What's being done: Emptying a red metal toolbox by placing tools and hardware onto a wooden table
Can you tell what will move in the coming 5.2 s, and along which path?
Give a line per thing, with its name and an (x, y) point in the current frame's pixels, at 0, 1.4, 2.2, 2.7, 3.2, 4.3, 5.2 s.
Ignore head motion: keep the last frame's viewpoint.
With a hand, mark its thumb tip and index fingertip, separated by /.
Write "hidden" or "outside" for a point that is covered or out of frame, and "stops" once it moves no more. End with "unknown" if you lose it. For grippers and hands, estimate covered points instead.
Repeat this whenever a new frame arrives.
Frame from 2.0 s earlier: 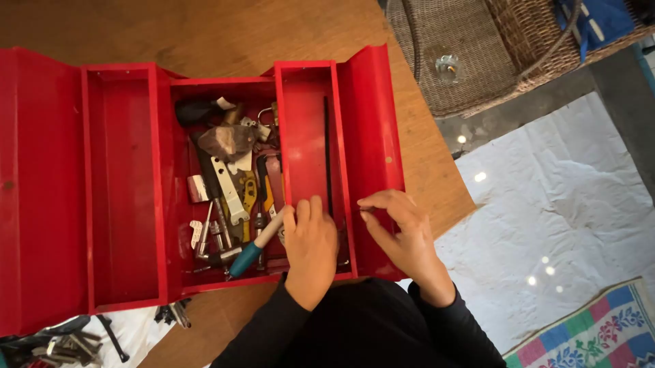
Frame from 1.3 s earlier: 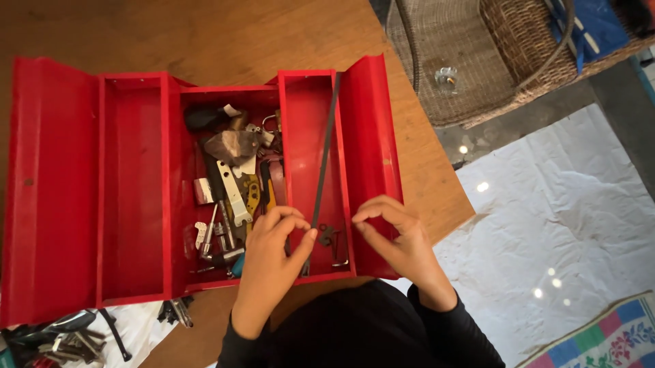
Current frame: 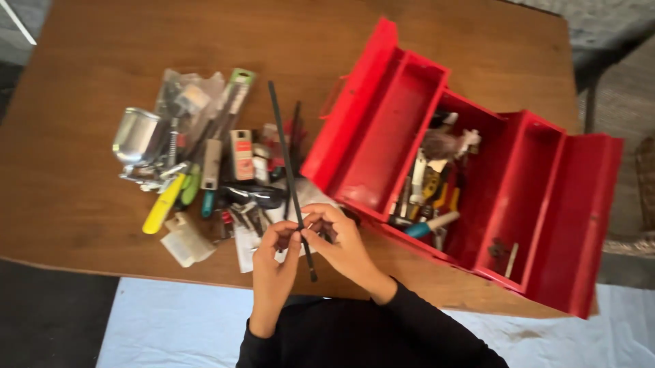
black hacksaw blade: (292, 182) (287, 215) stops
left hand: (296, 234)/(297, 225) (274, 218)/(282, 205) (466, 241)/(474, 236) (515, 272)/(522, 247) (491, 268)/(502, 242) (498, 234)/(508, 241) (500, 234)/(502, 239)
right hand: (303, 231)/(301, 214) (303, 219)/(299, 202) (520, 259)/(526, 248) (573, 261)/(572, 248) (579, 264)/(578, 249) (584, 264)/(584, 250) (586, 265)/(586, 251)

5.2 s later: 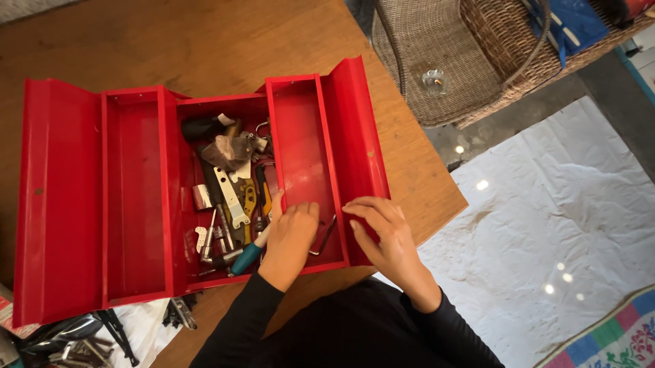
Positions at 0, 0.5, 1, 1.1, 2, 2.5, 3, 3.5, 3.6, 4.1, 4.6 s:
small dark keys on a ring: hidden hidden (273, 224) (267, 224) (253, 239) (256, 228) (263, 226) (189, 277) (162, 299) outside (70, 360)
metal hex key: (326, 236) (326, 236) (326, 236) (326, 236) (311, 247) (293, 211) (286, 204) (196, 270) (172, 294) outside outside
left hand: (305, 217)/(312, 220) (307, 221)/(312, 219) (277, 223)/(275, 219) (272, 228)/(270, 224) (257, 244)/(258, 238) (260, 231)/(261, 227) (262, 228)/(265, 224) (190, 283)/(195, 277) (162, 305)/(168, 296) outside (68, 364)/(65, 365)
right hand: (354, 221)/(344, 210) (337, 232)/(336, 224) (314, 227)/(306, 225) (316, 225)/(307, 223) (316, 235)/(316, 234) (304, 221)/(304, 218) (295, 216)/(295, 213) (212, 275)/(211, 270) (189, 296)/(190, 291) outside outside

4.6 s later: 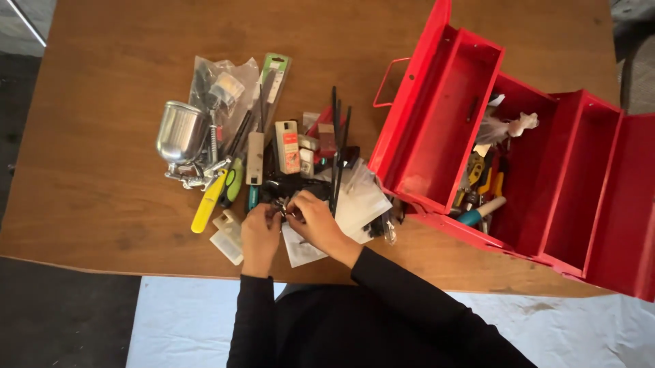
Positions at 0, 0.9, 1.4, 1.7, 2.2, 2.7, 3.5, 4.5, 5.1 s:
knotted clear plastic bag of hardware: (499, 129) (499, 129) (499, 129) (499, 129) (499, 129) (508, 115) (558, 170) (389, 191) (272, 193)
left hand: (278, 213)/(274, 212) (287, 208)/(289, 197) (407, 222)/(410, 213) (491, 229)/(498, 224) (500, 158)/(497, 125) (503, 122)/(498, 117) (586, 148)/(571, 150) (389, 217)/(379, 189) (265, 204)/(258, 190)
right hand: (286, 217)/(288, 212) (313, 211)/(307, 201) (462, 236)/(461, 229) (525, 239)/(527, 229) (573, 224)/(575, 208) (584, 214)/(583, 198) (560, 197)/(549, 174) (414, 211)/(407, 188) (297, 211)/(291, 187)

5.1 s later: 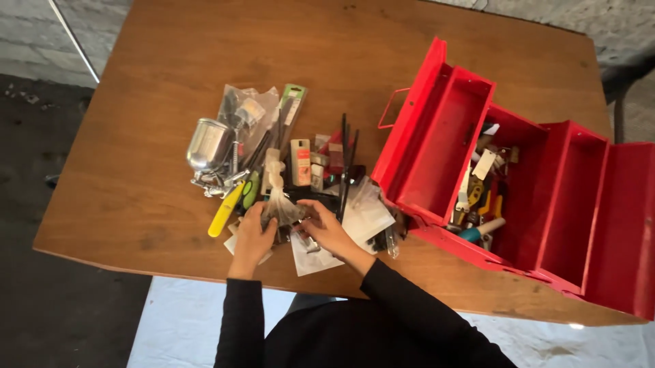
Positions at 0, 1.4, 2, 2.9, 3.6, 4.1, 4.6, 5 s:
teal and white engraving pen: (481, 231) (481, 231) (479, 230) (484, 182) (466, 192) (468, 193) (451, 207) (373, 230)
small mallet with black grip: (452, 189) (452, 189) (452, 189) (452, 189) (444, 183) (485, 169) (514, 182) (421, 206)
left hand: (274, 215)/(268, 203) (464, 231)/(470, 217) (465, 238)/(465, 227) (489, 176)/(483, 175) (466, 185)/(467, 183) (465, 186)/(470, 186) (445, 201)/(456, 197) (368, 225)/(379, 214)
right hand: (302, 223)/(298, 201) (494, 233)/(488, 215) (577, 230)/(574, 209) (514, 193)/(510, 181) (436, 194)/(441, 197) (472, 185)/(472, 188) (514, 192)/(496, 192) (426, 218)/(411, 223)

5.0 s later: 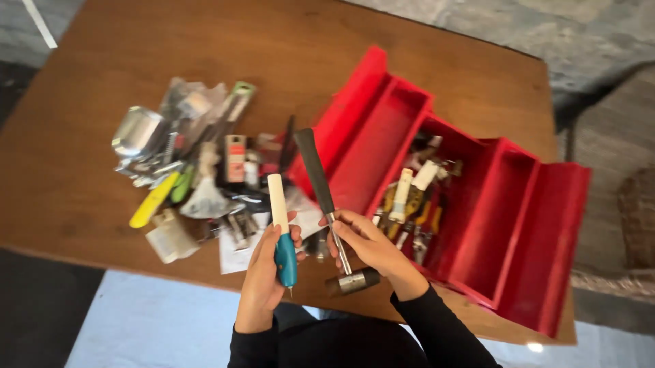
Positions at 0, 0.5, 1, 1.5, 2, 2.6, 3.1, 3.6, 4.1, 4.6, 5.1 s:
teal and white engraving pen: (281, 231) (126, 243) (94, 237) (98, 220) (100, 215) (84, 220) (84, 220) (84, 220) hidden hidden hidden
small mallet with black grip: (327, 210) (172, 218) (115, 220) (129, 213) (128, 212) (97, 215) (97, 215) (97, 215) hidden hidden hidden
left hand: (277, 226)/(295, 217) (126, 243)/(144, 226) (104, 234)/(96, 228) (121, 225)/(96, 217) (121, 225)/(99, 216) (114, 234)/(88, 222) (166, 231)/(167, 207) (302, 233)/(307, 215) (405, 232)/(408, 214) (399, 207)/(399, 188) (403, 194)/(409, 187)
right hand: (332, 222)/(320, 227) (183, 230)/(177, 233) (105, 236)/(117, 223) (131, 227)/(138, 219) (133, 224)/(139, 216) (107, 230)/(98, 206) (189, 234)/(191, 211) (346, 244)/(347, 227) (454, 253)/(455, 237) (466, 255)/(466, 236) (464, 251)/(460, 233)

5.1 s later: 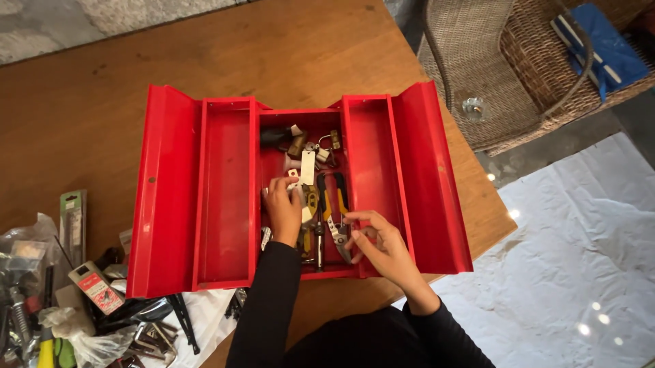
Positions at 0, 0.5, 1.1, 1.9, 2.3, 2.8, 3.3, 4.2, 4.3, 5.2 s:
flat silver spanner with holes: (300, 196) (330, 189) (346, 180) (349, 177) (347, 176) (348, 176) (347, 172) (210, 306) (193, 320) (193, 285)
brass lock cylinder with white tag: (304, 158) (304, 158) (304, 158) (294, 154) (295, 154) (299, 156) (307, 172) (204, 352) (191, 366) (186, 306)
left hand: (296, 192)/(296, 183) (322, 175)/(319, 159) (308, 170)/(298, 153) (295, 163)/(295, 159) (287, 159)/(287, 154) (288, 159)/(290, 152) (290, 175)/(295, 163) (176, 365)/(198, 338) outside/(184, 355) (167, 318)/(177, 305)
right hand: (354, 234)/(343, 217) (339, 205)/(340, 184) (357, 194)/(360, 177) (359, 192)/(361, 175) (358, 192)/(360, 175) (357, 191)/(359, 174) (351, 192)/(343, 187) outside/(219, 343) outside/(207, 353) (195, 310)/(208, 291)

